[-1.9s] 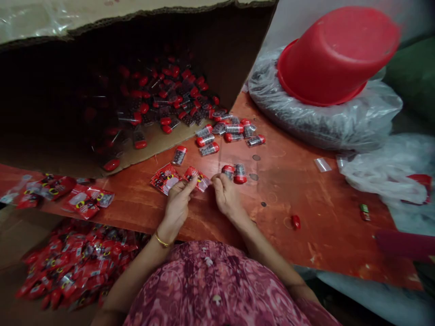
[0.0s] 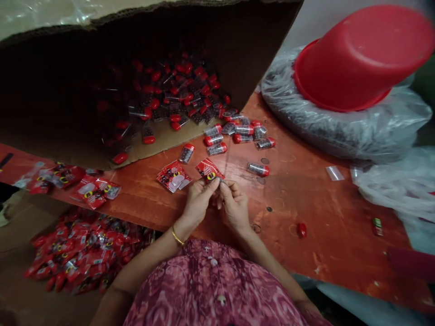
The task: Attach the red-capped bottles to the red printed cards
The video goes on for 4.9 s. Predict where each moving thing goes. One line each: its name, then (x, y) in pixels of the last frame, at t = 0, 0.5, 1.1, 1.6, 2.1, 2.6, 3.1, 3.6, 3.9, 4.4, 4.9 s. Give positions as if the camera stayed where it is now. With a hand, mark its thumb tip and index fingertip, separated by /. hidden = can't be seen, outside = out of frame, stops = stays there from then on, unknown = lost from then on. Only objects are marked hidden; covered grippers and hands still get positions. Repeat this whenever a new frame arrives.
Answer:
red-capped clear bottle: (219, 184) (110, 185) hidden hidden hidden hidden hidden hidden hidden hidden hidden
red printed card pouch: (209, 170) (96, 188) (88, 194) stops
red-capped clear bottle: (258, 168) (256, 167) (219, 185) (225, 183) (220, 180) (217, 178) (228, 184) (218, 189) (215, 186) (218, 184) (215, 184)
red printed card pouch: (173, 177) (173, 177) (177, 176) (190, 173) (205, 176) (197, 173) (197, 173) (201, 177) (200, 173) (201, 170) (197, 174)
left hand: (222, 179)/(220, 187) (107, 181)/(118, 184) (179, 175)/(181, 170) (196, 177)/(198, 171) (211, 178)/(208, 183) (199, 173)/(198, 181) (199, 171)/(198, 178) (207, 175)/(206, 183) (210, 177)/(208, 183) (209, 176)/(208, 182) (212, 177)/(210, 186)
right hand: (223, 184)/(222, 186) (246, 165)/(254, 161) (219, 192)/(218, 179) (197, 178)/(195, 175) (218, 180)/(216, 189) (216, 184)/(221, 185) (229, 192)/(226, 179) (224, 194)/(211, 188) (218, 193)/(212, 179) (219, 186)/(219, 186) (214, 187)/(213, 186)

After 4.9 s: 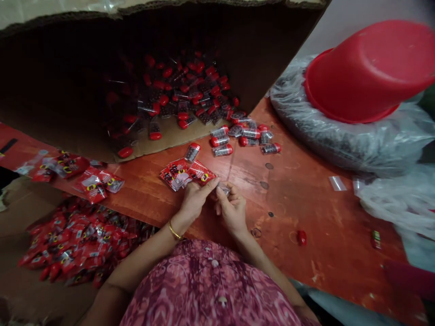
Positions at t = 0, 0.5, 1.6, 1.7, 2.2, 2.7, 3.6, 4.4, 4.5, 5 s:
red-capped clear bottle: (220, 186) (216, 184) (143, 180) (138, 178) (116, 169) stops
red printed card pouch: (203, 174) (206, 170) (131, 180) (126, 178) (103, 167) stops
red-capped clear bottle: (223, 150) (223, 150) (223, 150) (220, 150) (230, 186) (233, 181) (234, 180) (229, 201) (227, 199) (223, 189)
red printed card pouch: (175, 174) (175, 174) (175, 174) (175, 174) (181, 174) (197, 169) (202, 173) (214, 180) (214, 181) (208, 173)
left hand: (217, 178)/(214, 187) (220, 176)/(222, 189) (134, 167)/(147, 167) (94, 171)/(123, 164) (181, 174)/(183, 169) (199, 177)/(200, 167) (207, 171)/(203, 177) (214, 177)/(210, 187) (215, 178)/(210, 187) (220, 179)/(216, 185)
right hand: (219, 188)/(217, 187) (221, 187)/(217, 190) (210, 160)/(212, 156) (213, 154)/(214, 147) (223, 191)/(223, 185) (199, 177)/(196, 177) (221, 181)/(227, 179) (235, 203)/(228, 203) (233, 200)/(227, 201) (223, 189)/(219, 191)

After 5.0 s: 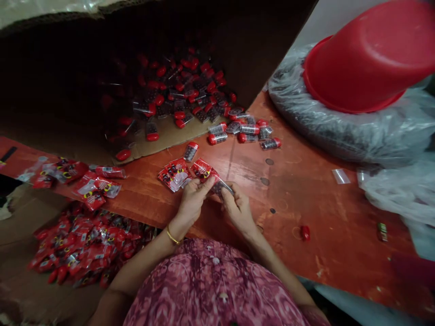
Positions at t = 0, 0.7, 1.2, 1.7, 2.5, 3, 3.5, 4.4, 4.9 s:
red-capped clear bottle: (222, 187) (207, 188) (114, 180) (116, 174) stops
red printed card pouch: (205, 172) (194, 174) (96, 181) (99, 179) stops
red-capped clear bottle: (217, 138) (217, 138) (216, 134) (223, 172) (230, 177) (230, 177) (230, 177) (220, 195) (223, 196)
red printed card pouch: (174, 174) (174, 174) (174, 174) (180, 173) (203, 169) (201, 169) (196, 177) (202, 177) (206, 184)
left hand: (218, 178)/(214, 184) (210, 176)/(214, 177) (99, 176)/(118, 170) (182, 176)/(183, 169) (201, 175)/(203, 175) (206, 175)/(203, 181) (199, 176)/(195, 180) (210, 176)/(206, 185) (216, 187)/(211, 186)
right hand: (222, 188)/(218, 190) (213, 193)/(209, 191) (209, 141)/(214, 131) (215, 178)/(219, 164) (206, 174)/(206, 185) (207, 177)/(205, 183) (213, 181)/(205, 182) (215, 198)/(215, 193) (218, 196)/(220, 191)

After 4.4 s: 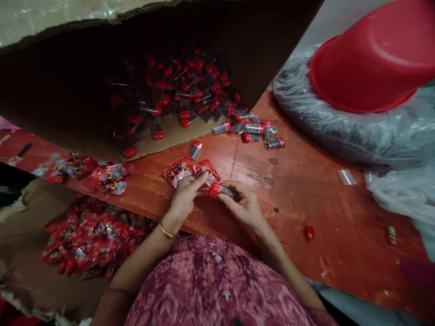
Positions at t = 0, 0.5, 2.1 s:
red-capped clear bottle: (223, 191) (226, 192) (266, 188)
red printed card pouch: (207, 173) (210, 179) (247, 173)
left hand: (214, 172)/(210, 181) (220, 183)/(215, 182) (269, 181)/(257, 186)
right hand: (219, 194)/(218, 189) (222, 192)/(223, 188) (259, 189)/(252, 186)

